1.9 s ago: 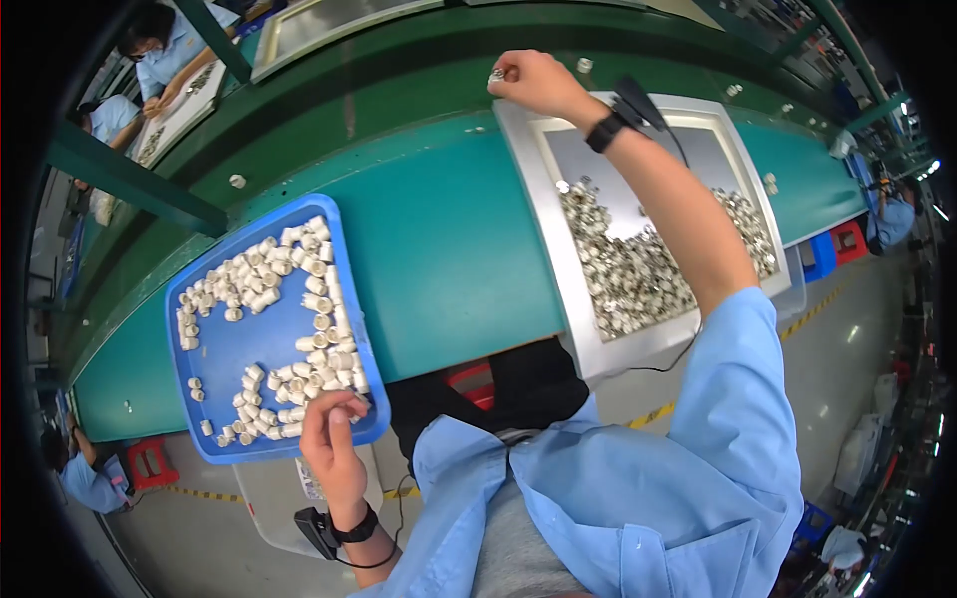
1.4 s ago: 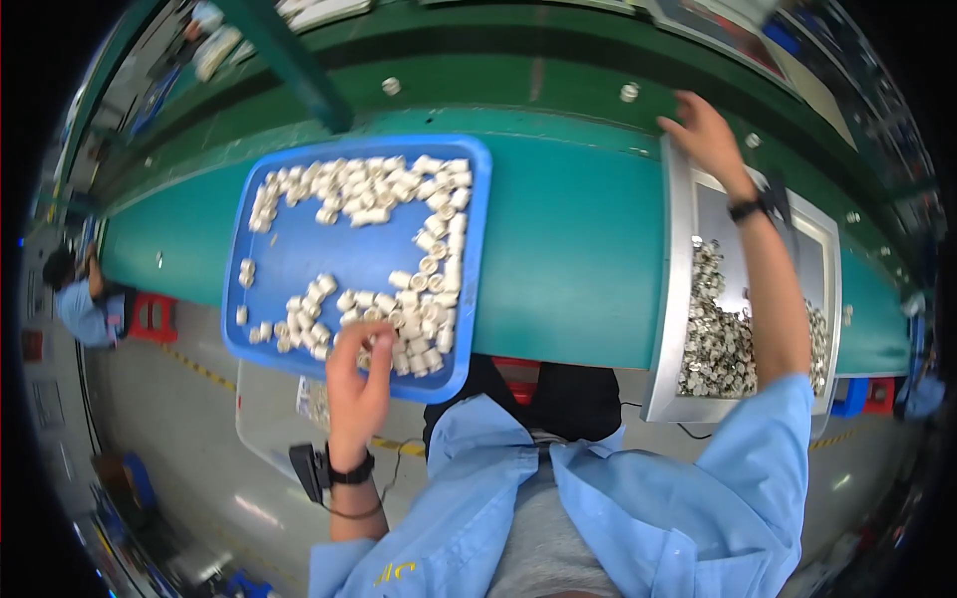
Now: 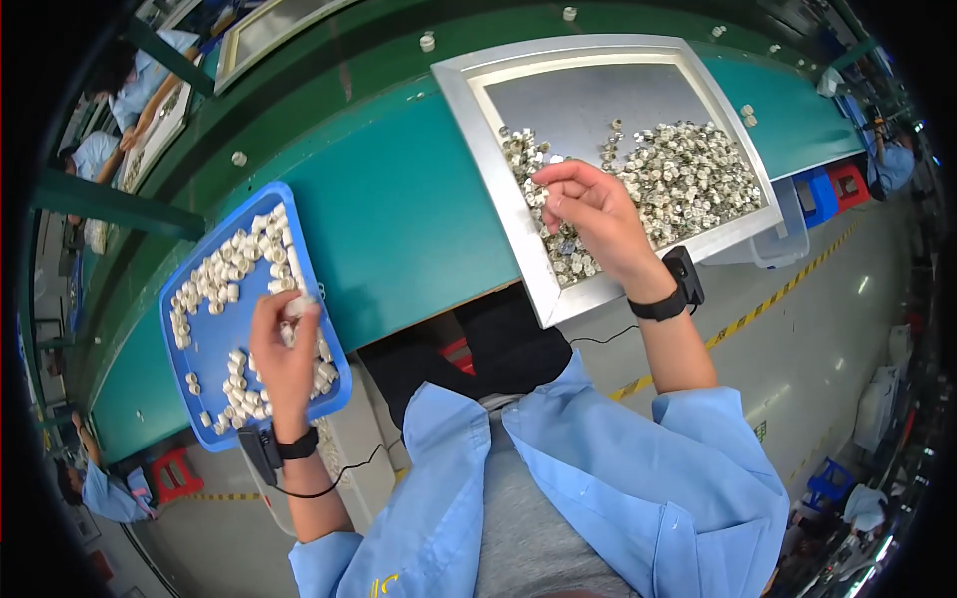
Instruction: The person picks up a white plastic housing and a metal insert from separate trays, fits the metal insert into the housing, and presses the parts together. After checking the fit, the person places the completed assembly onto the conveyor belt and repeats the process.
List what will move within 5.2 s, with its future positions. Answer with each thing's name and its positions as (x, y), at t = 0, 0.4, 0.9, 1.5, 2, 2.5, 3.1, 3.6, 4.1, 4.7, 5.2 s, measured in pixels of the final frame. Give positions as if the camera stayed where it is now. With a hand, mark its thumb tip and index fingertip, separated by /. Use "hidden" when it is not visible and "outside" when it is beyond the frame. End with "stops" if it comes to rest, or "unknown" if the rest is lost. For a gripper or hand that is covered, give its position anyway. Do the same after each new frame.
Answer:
white plastic housing: (298, 308) (399, 332) (413, 356) (411, 368) (418, 379) (427, 362) (434, 355) (433, 369) (449, 374) (448, 355) (442, 333)
small metal insert: (544, 185) (469, 306) (442, 338) (445, 354) (451, 385) (460, 347) (441, 352) (448, 366) (459, 368) (447, 346) (442, 323)
left hand: (313, 307)/(303, 295) (422, 336)/(414, 303) (439, 346)/(437, 327) (444, 366)/(439, 351) (451, 397)/(444, 379) (443, 372)/(431, 338) (446, 364)/(415, 294) (452, 377)/(407, 309) (467, 386)/(445, 328) (453, 352)/(458, 347) (442, 335)/(463, 338)
right hand: (551, 201)/(536, 188) (479, 303)/(458, 266) (457, 336)/(432, 313) (458, 360)/(454, 347) (463, 391)/(443, 375) (470, 355)/(460, 337) (451, 361)/(444, 347) (464, 369)/(453, 354) (478, 372)/(461, 361) (456, 363)/(446, 339) (452, 345)/(450, 315)

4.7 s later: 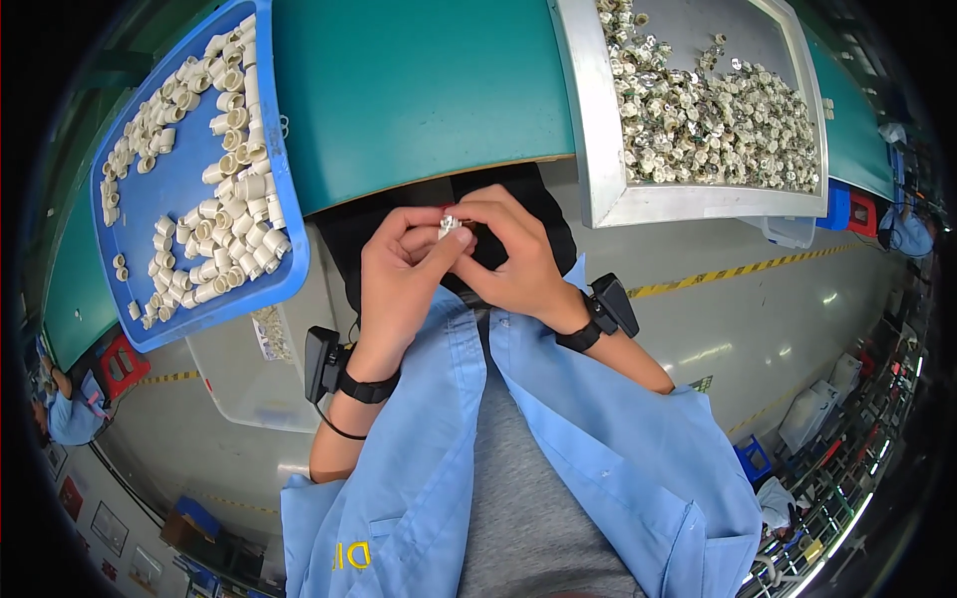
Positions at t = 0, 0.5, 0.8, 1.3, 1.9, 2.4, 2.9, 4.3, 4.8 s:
white plastic housing: (447, 235) (444, 203) (450, 198) (449, 197) (449, 200) (442, 193) (441, 200) outside outside
small metal insert: (449, 223) (446, 189) (450, 185) (448, 184) (448, 189) (442, 183) (441, 188) outside outside
left hand: (456, 233)/(462, 226) (444, 208)/(470, 216) (451, 199)/(477, 211) (454, 194)/(480, 203) (457, 196)/(476, 215) (454, 190)/(467, 212) (454, 193)/(464, 212) (341, 366)/(384, 315) (246, 379)/(286, 338)
right hand: (455, 248)/(451, 214) (453, 222)/(461, 183) (456, 216)/(472, 193) (460, 214)/(477, 207) (458, 208)/(470, 198) (459, 207)/(453, 185) (450, 218)/(445, 198) outside outside

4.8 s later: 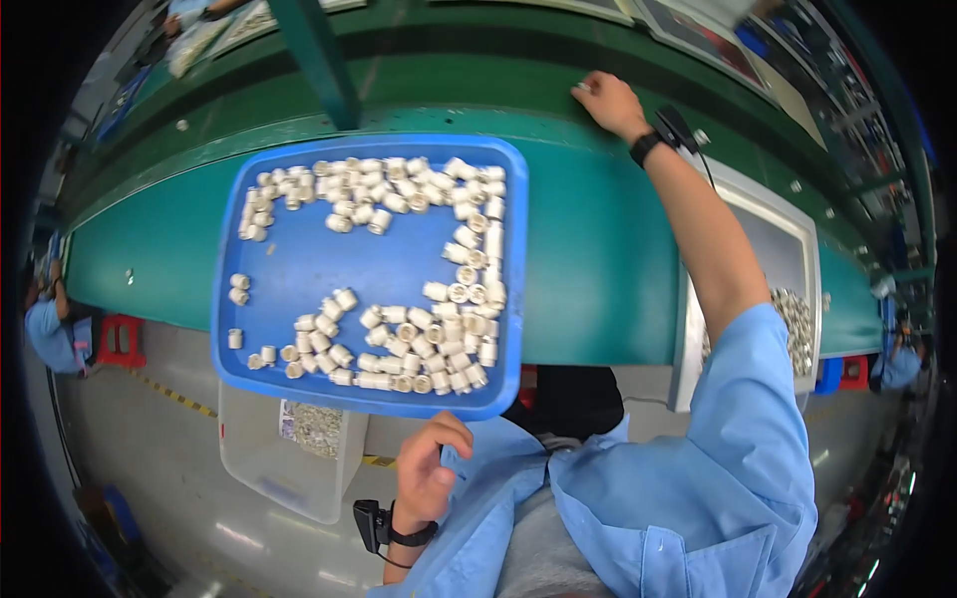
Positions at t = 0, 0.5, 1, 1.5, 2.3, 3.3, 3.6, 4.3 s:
white plastic housing: (582, 87) (610, 97) (610, 97) (610, 97) (610, 97) hidden hidden hidden
small metal insert: (679, 146) (613, 92) (613, 92) (613, 92) (613, 92) hidden hidden hidden
white plastic housing: hidden hidden hidden hidden (534, 415) (571, 516) (573, 514) (563, 462)
small metal insert: hidden hidden hidden hidden (716, 388) (589, 520) (592, 520) (584, 471)
left hand: (457, 471)/(471, 448) (471, 433)/(466, 429) (358, 278)/(356, 270) (379, 212)/(366, 199) (543, 421)/(549, 402) (580, 521)/(588, 510) (581, 522)/(590, 512) (569, 480)/(579, 467)
right hand: (579, 93)/(592, 90) (680, 172)/(683, 154) (748, 323)/(753, 317) (759, 324)/(762, 319) (719, 398)/(733, 375) (601, 517)/(605, 512) (601, 519)/(607, 515) (593, 474)/(593, 460)

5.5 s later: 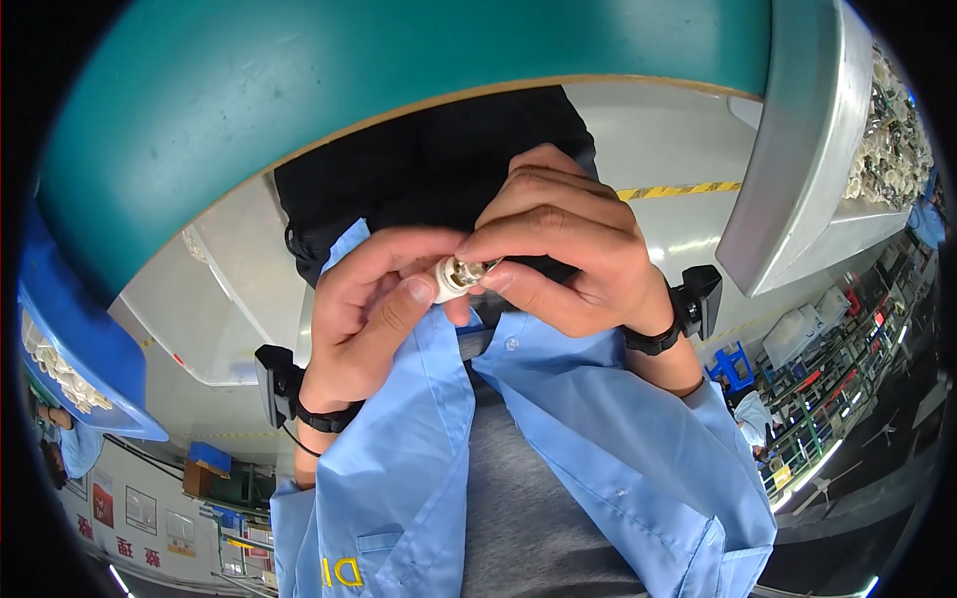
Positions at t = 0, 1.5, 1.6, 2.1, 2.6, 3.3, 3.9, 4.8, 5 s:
white plastic housing: (447, 280) (477, 263) (479, 266) (466, 266) (401, 214) (390, 198) (395, 207) (404, 189) (405, 194)
small metal insert: (468, 272) (472, 246) (480, 250) (464, 255) (350, 190) (338, 154) (338, 157) (352, 141) (348, 148)
left hand: (427, 283)/(457, 241) (443, 274)/(447, 219) (463, 277)/(482, 238) (458, 282)/(513, 282) (329, 245)/(454, 227) (287, 201)/(429, 182) (302, 230)/(438, 199) (312, 190)/(451, 177) (302, 201)/(453, 184)
right hand: (480, 282)/(465, 251) (469, 257)/(479, 215) (471, 264)/(484, 220) (457, 270)/(474, 222) (387, 246)/(401, 136) (341, 249)/(381, 97) (342, 274)/(376, 98) (352, 231)/(377, 106) (353, 258)/(377, 103)

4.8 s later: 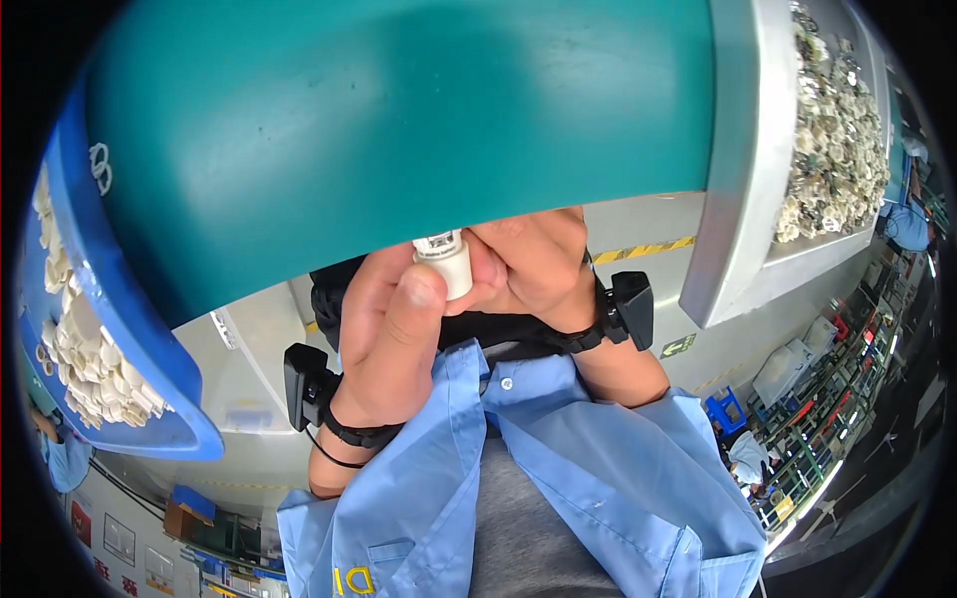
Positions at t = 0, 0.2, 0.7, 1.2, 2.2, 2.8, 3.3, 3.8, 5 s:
white plastic housing: (444, 268) (446, 273) (448, 293) (453, 346) hidden hidden hidden hidden hidden
small metal insert: (438, 242) (439, 245) (445, 268) (453, 300) hidden hidden hidden hidden hidden
left hand: (410, 272)/(487, 263) (405, 280)/(489, 269) (405, 289)/(489, 289) (390, 319)/(462, 315) (268, 559)/(334, 428) (234, 507)/(317, 386) outside/(434, 491) (293, 534)/(365, 451) unknown
right hand: (408, 299)/(430, 204) (409, 319)/(434, 204) (405, 307)/(441, 204) (433, 317)/(441, 268) unknown

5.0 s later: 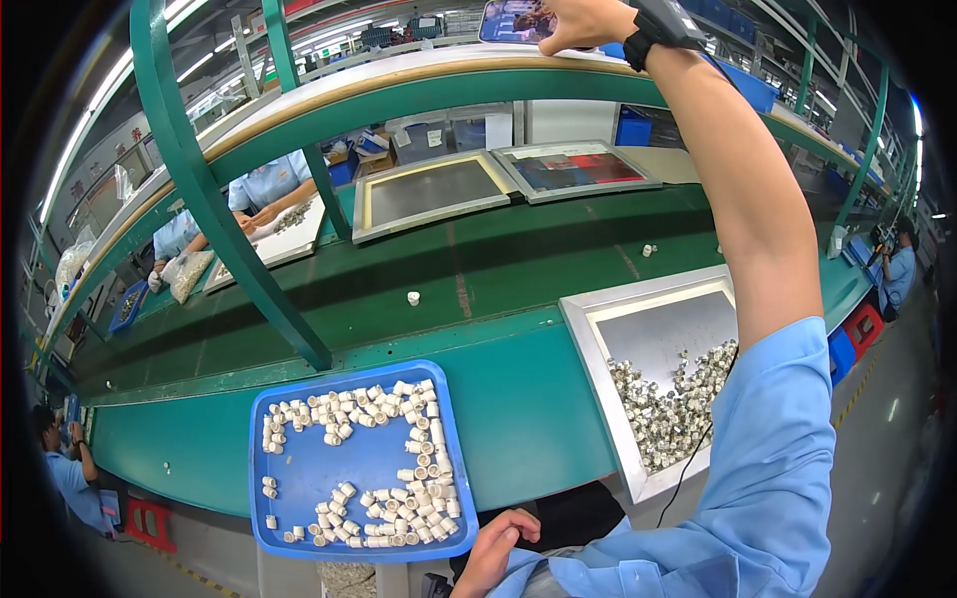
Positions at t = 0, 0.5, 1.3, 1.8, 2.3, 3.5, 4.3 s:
smartphone: (523, 21) (518, 40) hidden hidden hidden hidden hidden
white plastic housing: hidden hidden hidden hidden (320, 450) (504, 495) (508, 504)
small metal insert: hidden hidden hidden hidden (654, 381) (527, 484) (528, 487)
right hand: (543, 48)/(544, 9) (535, 43)/(539, 29) (648, 380)/(642, 363) (638, 392)/(643, 388) (639, 379)/(640, 378) (540, 483)/(543, 479) (542, 493)/(527, 474)

